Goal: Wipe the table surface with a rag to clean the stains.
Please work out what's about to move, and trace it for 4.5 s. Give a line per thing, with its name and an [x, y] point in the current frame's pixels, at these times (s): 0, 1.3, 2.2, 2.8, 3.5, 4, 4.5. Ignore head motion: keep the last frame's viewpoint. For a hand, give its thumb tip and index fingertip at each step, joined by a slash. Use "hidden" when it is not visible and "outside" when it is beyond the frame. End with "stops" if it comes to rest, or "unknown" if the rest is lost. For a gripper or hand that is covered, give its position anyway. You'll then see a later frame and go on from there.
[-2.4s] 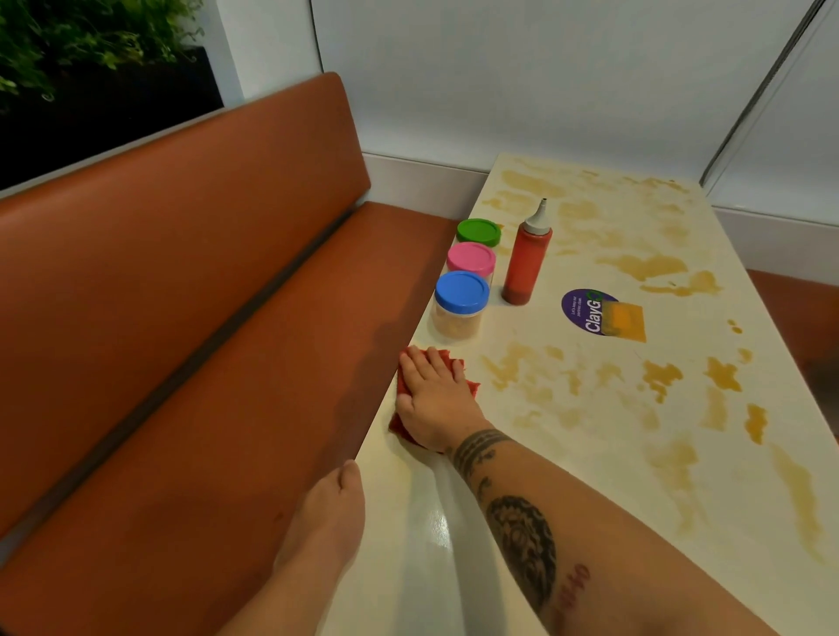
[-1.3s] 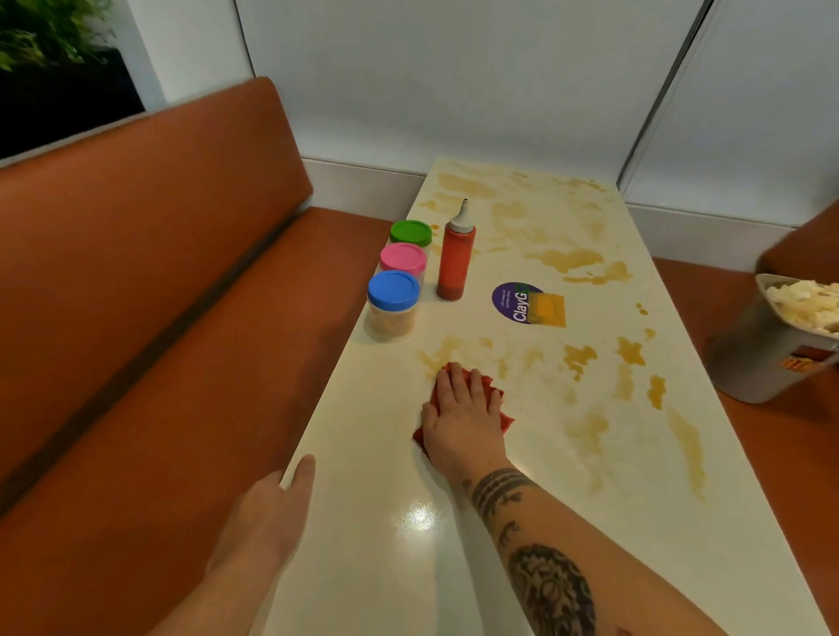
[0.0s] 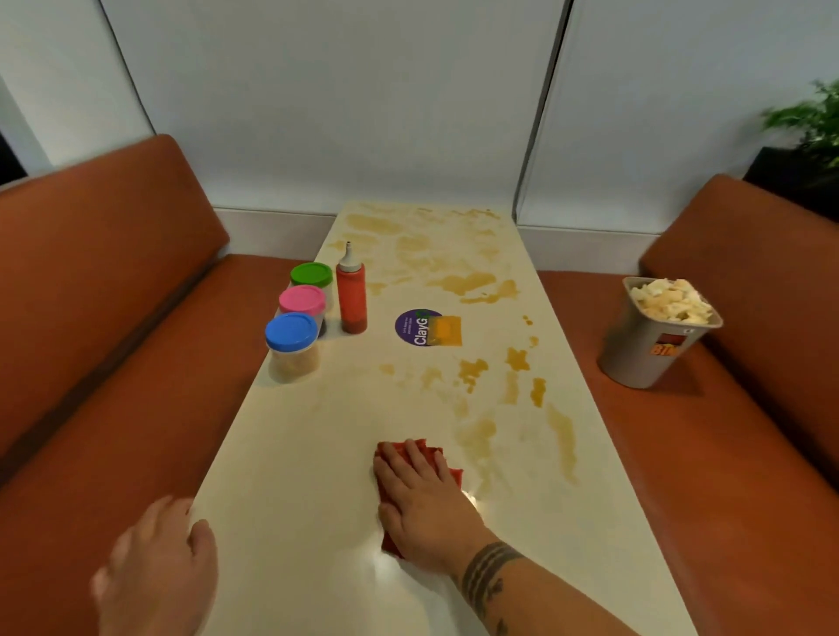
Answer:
red rag: [416, 497] [551, 498] [596, 516] [595, 505] [580, 440] [572, 433] [572, 443]
left hand: [202, 517]/[190, 501] [442, 529]/[432, 505] [494, 498]/[463, 467] [540, 528]/[496, 479] [543, 539]/[509, 489] [519, 477]/[495, 464] [538, 483]/[498, 459]
right hand: [384, 497]/[378, 450] [519, 492]/[508, 444] [569, 523]/[539, 475] [565, 507]/[547, 458] [551, 437]/[537, 396] [554, 447]/[528, 422] [560, 469]/[534, 438]

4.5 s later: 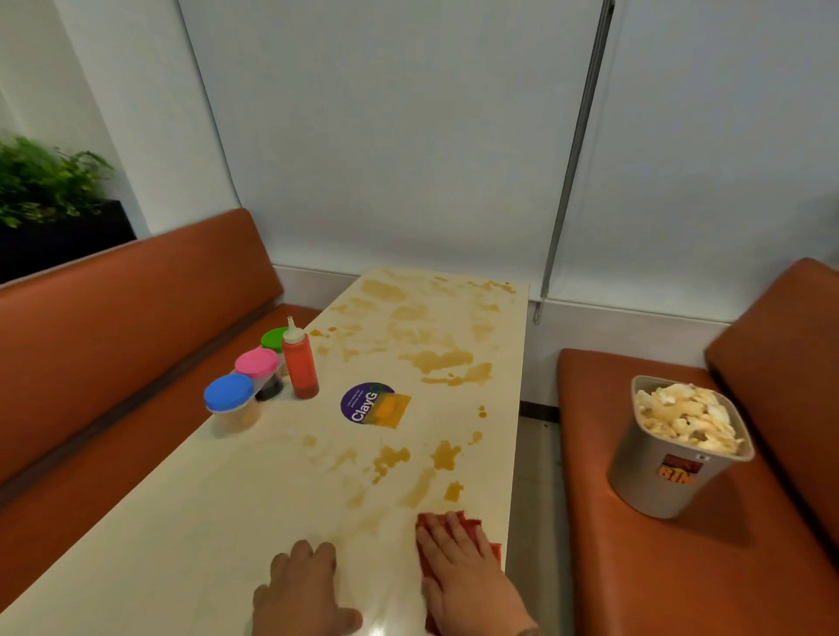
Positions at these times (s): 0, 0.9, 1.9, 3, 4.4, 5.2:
red rag: [458, 570] [396, 568] [290, 569] [332, 525] [427, 455] [414, 483]
left hand: [364, 611]/[337, 568] [329, 570]/[334, 580] [307, 562]/[301, 538] [365, 516]/[355, 483] [457, 444]/[446, 426] [444, 476]/[437, 454]
right hand: [425, 600]/[422, 552] [380, 533]/[372, 508] [430, 628]/[437, 551] [469, 625]/[442, 522] [486, 571]/[473, 467] [476, 552]/[475, 464]

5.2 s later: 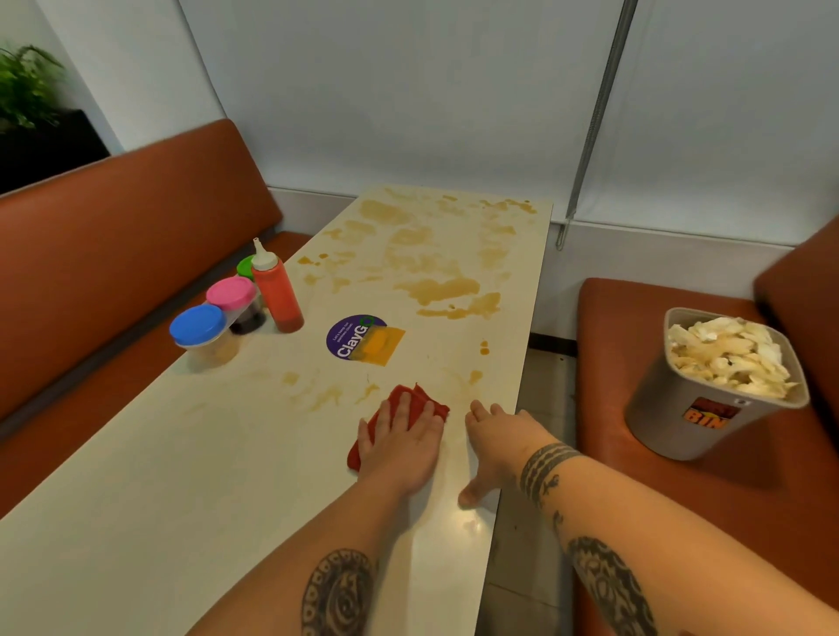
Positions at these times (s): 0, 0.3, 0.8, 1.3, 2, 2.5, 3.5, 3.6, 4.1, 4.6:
red rag: [397, 428] [398, 447] [406, 427] [392, 443] [392, 443] [392, 443] [392, 443] [392, 443] [392, 443] [407, 434]
left hand: [432, 421]/[427, 395] [428, 453]/[430, 419] [416, 443]/[418, 404] [383, 472]/[373, 420] [413, 211]/[405, 185] outside unknown
right hand: [462, 505]/[469, 408] [446, 478]/[475, 439] [446, 398]/[447, 393] [490, 374]/[488, 379] [519, 210]/[536, 237] outside unknown

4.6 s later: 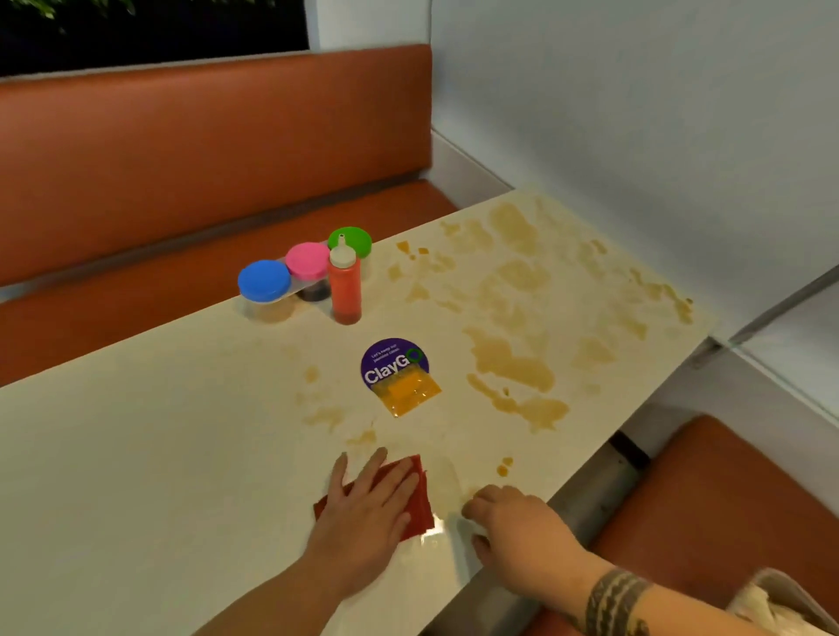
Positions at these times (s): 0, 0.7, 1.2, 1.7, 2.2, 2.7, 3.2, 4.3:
red rag: [378, 504] [506, 464] [509, 445] [438, 423] [340, 412] [368, 420] [290, 402] [309, 412]
left hand: [403, 522]/[406, 492] [531, 481]/[547, 452] [536, 462]/[542, 434] [457, 431]/[460, 400] [356, 418]/[352, 389] [382, 430]/[383, 398] [309, 406]/[300, 376] [334, 406]/[326, 375]
right hand: [478, 532]/[469, 517] [597, 494]/[575, 446] [588, 473]/[595, 430] [548, 475]/[586, 457] [547, 482]/[581, 470] [550, 490]/[579, 469] [437, 494]/[452, 419] [457, 494]/[458, 425]

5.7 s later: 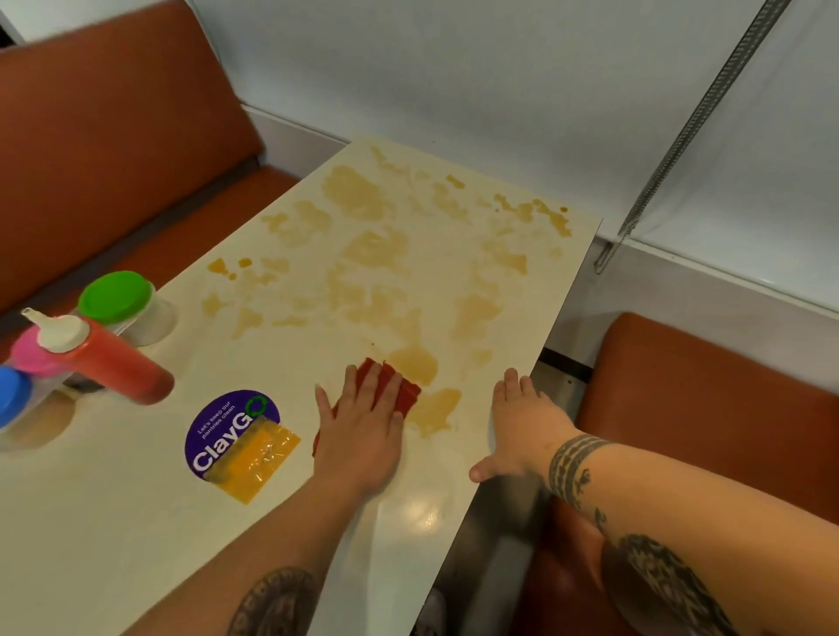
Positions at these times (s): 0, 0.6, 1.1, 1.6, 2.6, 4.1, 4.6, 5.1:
red rag: [367, 408] [399, 384] [425, 372] [431, 385] [460, 327] [418, 299] [522, 262] [561, 212]
left hand: [394, 405]/[391, 367] [425, 383]/[426, 347] [450, 367]/[440, 335] [355, 374]/[322, 340] [360, 382]/[325, 343] [334, 361]/[314, 333] [456, 281]/[451, 260] [490, 255]/[476, 227]
right hand: [469, 473]/[499, 373] [470, 473]/[499, 371] [470, 474]/[499, 377] [413, 420]/[416, 362] [429, 355]/[442, 310] [400, 330]/[398, 289] [497, 279]/[506, 247] [536, 216]/[553, 200]

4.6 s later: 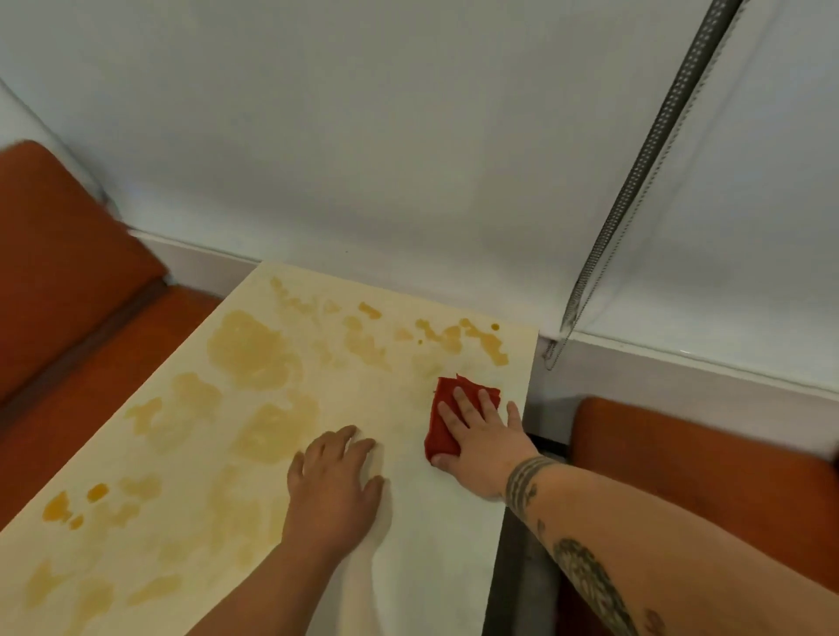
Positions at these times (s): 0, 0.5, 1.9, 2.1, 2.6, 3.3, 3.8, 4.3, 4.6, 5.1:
red rag: [461, 420] [498, 335] [476, 351] [468, 333] [462, 318] [458, 333] [456, 365] [492, 381] [427, 469] [358, 452]
left hand: [381, 472]/[374, 436] [422, 417]/[402, 374] [415, 418]/[388, 373] [415, 420]/[390, 374] [417, 418]/[389, 373] [366, 441]/[345, 420] [418, 418]/[391, 374] [415, 421]/[391, 379] [377, 434]/[386, 399] [279, 432]/[321, 440]
right hand: [434, 452]/[441, 398] [471, 347]/[488, 318] [456, 372]/[466, 334] [444, 350]/[459, 314] [439, 332]/[453, 298] [439, 350]/[442, 314] [446, 389]/[441, 348] [478, 408]/[474, 367] [420, 501]/[399, 453] [376, 421]/[344, 433]

